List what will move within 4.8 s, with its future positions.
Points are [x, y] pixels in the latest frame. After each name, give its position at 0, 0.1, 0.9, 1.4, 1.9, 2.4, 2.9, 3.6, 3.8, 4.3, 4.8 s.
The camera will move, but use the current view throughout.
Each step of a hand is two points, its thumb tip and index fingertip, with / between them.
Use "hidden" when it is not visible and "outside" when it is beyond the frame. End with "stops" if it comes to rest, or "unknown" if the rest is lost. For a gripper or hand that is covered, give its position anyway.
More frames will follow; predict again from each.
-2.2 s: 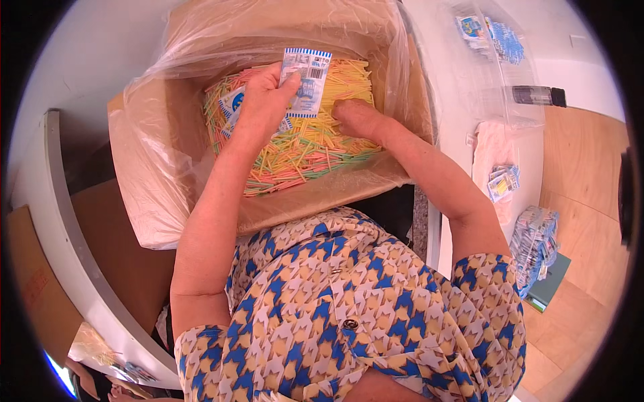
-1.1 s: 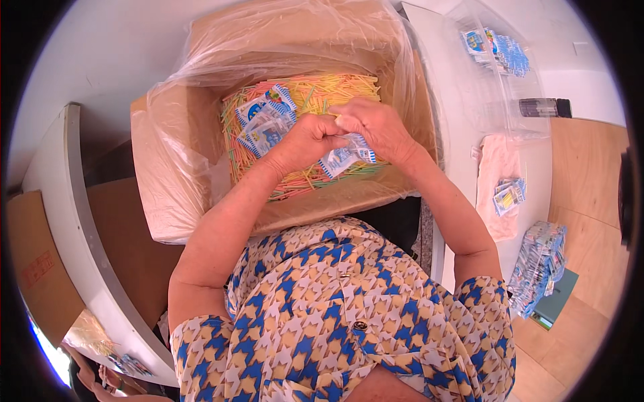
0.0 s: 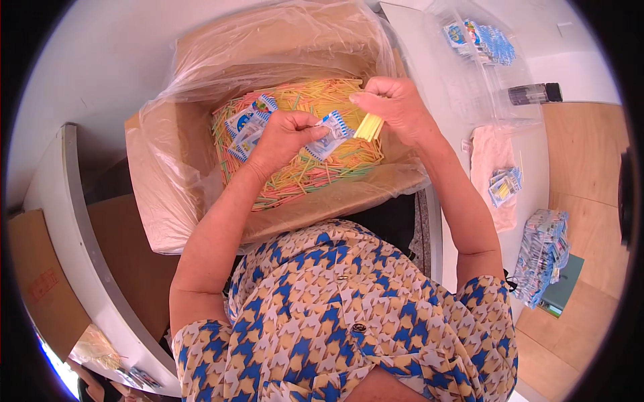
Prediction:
blue-striped plastic packet: [328, 136] [339, 137] [331, 108] [332, 103] [334, 120] [340, 126] [334, 125] [494, 181] [501, 191] stops
blue-striped plastic packet: [249, 141] [249, 141] [249, 141] [249, 141] [249, 141] [249, 141] [249, 141] [252, 136] [264, 131] [296, 122] [309, 100]
bunch of yellow candy straws: [370, 125] [366, 125] [326, 113] [326, 109] hidden hidden hidden hidden hidden hidden hidden
few yellow candy straws: hidden hidden hidden hidden [357, 110] [343, 115] hidden hidden hidden hidden hidden
left hand: [324, 133]/[326, 135] [328, 137]/[332, 134] [317, 106]/[326, 107] [316, 102]/[327, 104] [319, 118]/[327, 115] [327, 122]/[336, 126] [322, 117]/[332, 125] [245, 127]/[245, 96] [252, 123]/[252, 114] [289, 109]/[294, 110] [301, 103]/[303, 105]
right hand: [358, 92]/[373, 106] [350, 101]/[367, 112] [339, 144]/[344, 140] [345, 143]/[347, 140] [383, 111]/[379, 110] [353, 108]/[353, 101] [337, 109]/[336, 99] [510, 175]/[515, 166] [513, 153]/[520, 142] [300, 115]/[300, 104] [351, 121]/[354, 120]

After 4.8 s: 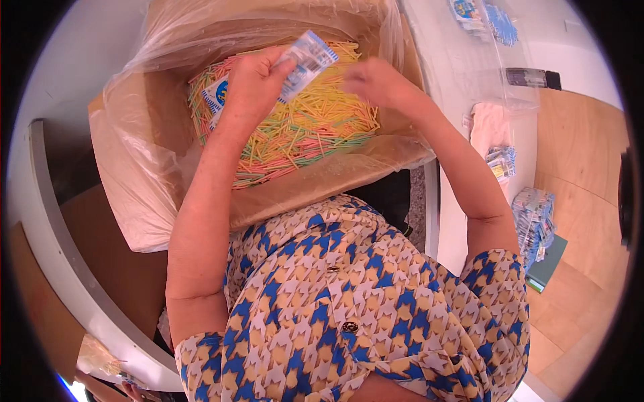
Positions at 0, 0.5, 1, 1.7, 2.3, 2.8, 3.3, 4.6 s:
blue-striped plastic packet: [306, 63] [304, 59] [309, 63] [332, 124] [346, 115] [331, 87] [346, 116] [356, 140]
bunch of yellow and pink candy straws: hidden hidden hidden [342, 66] [333, 79] [349, 54] [339, 77] [344, 89]
left hand: [292, 67]/[294, 70] [299, 61]/[301, 60] [304, 68]/[302, 70] [325, 122]/[330, 118] [331, 105]/[340, 99] [316, 86]/[324, 80] [332, 108]/[339, 105] [342, 129]/[345, 129]
right hand: [346, 88]/[348, 87] [365, 111]/[366, 107] [369, 111]/[367, 103] [332, 82]/[332, 88] [334, 119]/[329, 121] [345, 60]/[330, 62] [326, 76]/[314, 65] [322, 81]/[338, 84]

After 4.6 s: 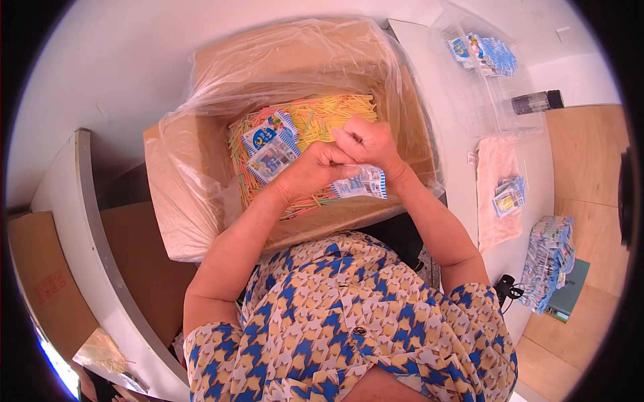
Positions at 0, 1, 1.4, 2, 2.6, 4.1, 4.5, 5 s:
blue-striped plastic packet: [359, 182] [343, 178] [345, 180] [341, 137] [352, 136] [505, 198] stops
blue-striped plastic packet: [272, 160] [272, 160] [272, 160] [272, 160] [272, 160] [269, 151] [309, 132] [324, 126]
bunch of yellow and pink candy straws: [356, 139] [367, 150] [373, 151] [393, 151] [363, 120] hidden hidden hidden
left hand: [355, 173]/[358, 173] [340, 183]/[344, 181] [342, 177]/[347, 177] [331, 142]/[337, 141] [338, 146]/[343, 140] [254, 132]/[253, 129] [309, 121]/[315, 118] [319, 117]/[319, 115]
right hand: [338, 132]/[351, 134] [359, 130]/[370, 137] [365, 138]/[373, 145] [382, 126]/[390, 138] [348, 106]/[363, 113] [443, 135]/[445, 123] [334, 127]/[333, 126] [376, 169]/[374, 162]

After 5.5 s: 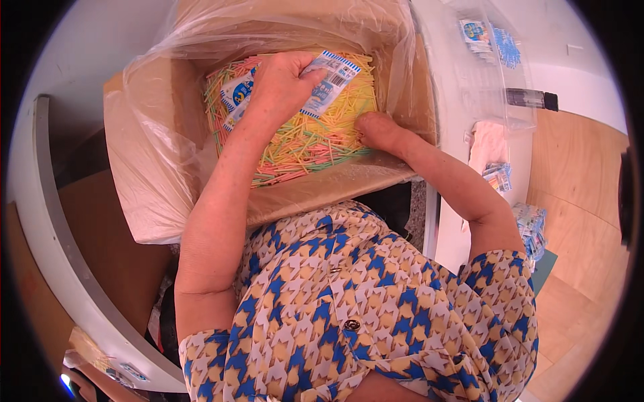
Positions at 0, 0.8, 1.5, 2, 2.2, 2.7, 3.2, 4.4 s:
blue-striped plastic packet: [328, 84] [350, 148] [344, 109] [329, 96] [333, 95] [332, 94] [326, 89] [360, 143]
bunch of yellow and pink candy straws: hidden [357, 96] [331, 63] [313, 61] [315, 57] [309, 57] hidden [356, 90]
left hand: [321, 73]/[319, 73] [348, 144]/[348, 143] [339, 98]/[349, 97] [329, 85]/[338, 81] [326, 77]/[333, 76] [326, 80]/[332, 80] [325, 81]/[332, 77] [350, 133]/[354, 131]
right hand: [363, 137]/[363, 132] [349, 105]/[345, 105] [352, 91]/[343, 63] [346, 104]/[340, 71] [351, 124]/[340, 113] [355, 119]/[358, 119] [337, 102]/[338, 86] [331, 87]/[354, 93]

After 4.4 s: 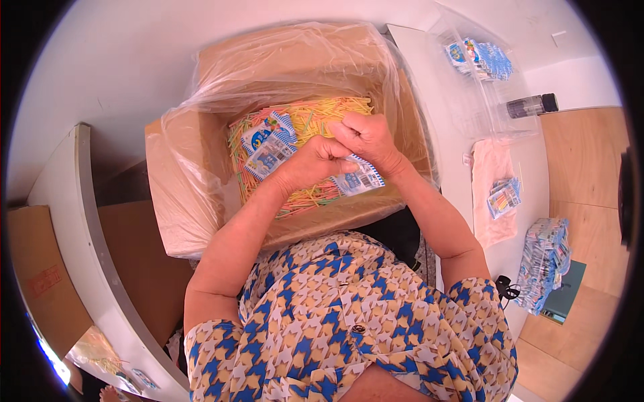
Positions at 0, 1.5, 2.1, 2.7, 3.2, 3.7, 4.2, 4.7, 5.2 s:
blue-striped plastic packet: [357, 176] [342, 141] [352, 152] [449, 152] [501, 200] stops
blue-striped plastic packet: [270, 158] [270, 158] [270, 158] [270, 158] [270, 158] [272, 149] [300, 134] [313, 115] [318, 133]
bunch of yellow and pink candy straws: [352, 131] [387, 161] [362, 141] hidden hidden hidden hidden hidden hidden
left hand: [352, 169]/[356, 167] [337, 146]/[337, 146] [341, 157]/[345, 155] [298, 156]/[297, 148] [260, 143]/[256, 116] [264, 128]/[260, 121] [284, 118]/[287, 112] [312, 111]/[313, 112] [321, 129]/[321, 134]
right hand: [330, 130]/[352, 133] [369, 138]/[384, 152] [349, 125]/[372, 133] [461, 151]/[462, 144] [514, 193]/[524, 185] [410, 142]/[410, 132] [305, 116]/[306, 101] [375, 152]/[375, 150] [378, 145]/[377, 145]

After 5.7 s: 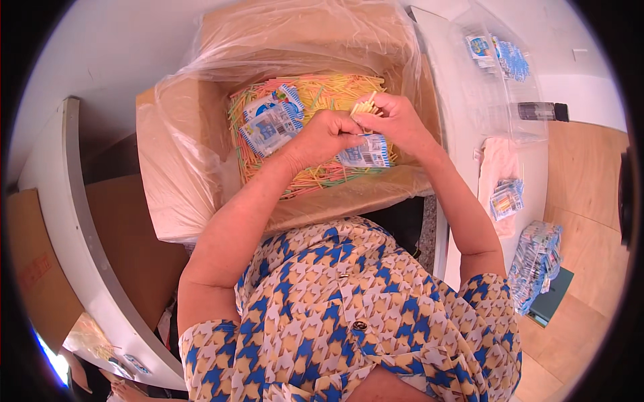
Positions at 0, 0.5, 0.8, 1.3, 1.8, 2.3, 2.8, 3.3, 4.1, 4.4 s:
blue-striped plastic packet: [364, 151] [364, 146] [362, 143] [355, 121] [362, 123] [361, 120] [503, 184] [502, 201] stops
blue-striped plastic packet: [270, 131] [270, 131] [270, 131] [270, 131] [270, 131] [270, 131] [270, 131] [274, 131] [298, 119] [315, 135]
bunch of yellow candy straws: [364, 108] [362, 110] [357, 107] [396, 101] [384, 103] hidden hidden hidden hidden hidden
left hand: [360, 143]/[362, 141] [359, 140]/[362, 137] [356, 137]/[359, 133] [349, 124]/[351, 125] [353, 128]/[358, 124] [348, 115]/[353, 121] [268, 130]/[268, 105] [251, 111]/[252, 108] [290, 110]/[288, 112] [303, 126]/[300, 131]
right hand: [359, 118]/[354, 111] [371, 103]/[371, 102] [355, 99]/[363, 105] [393, 78]/[398, 89] [371, 93]/[383, 102] [358, 127]/[365, 99] [516, 175]/[514, 169] [527, 178]/[533, 169] [302, 106]/[307, 109] [329, 121]/[333, 124]

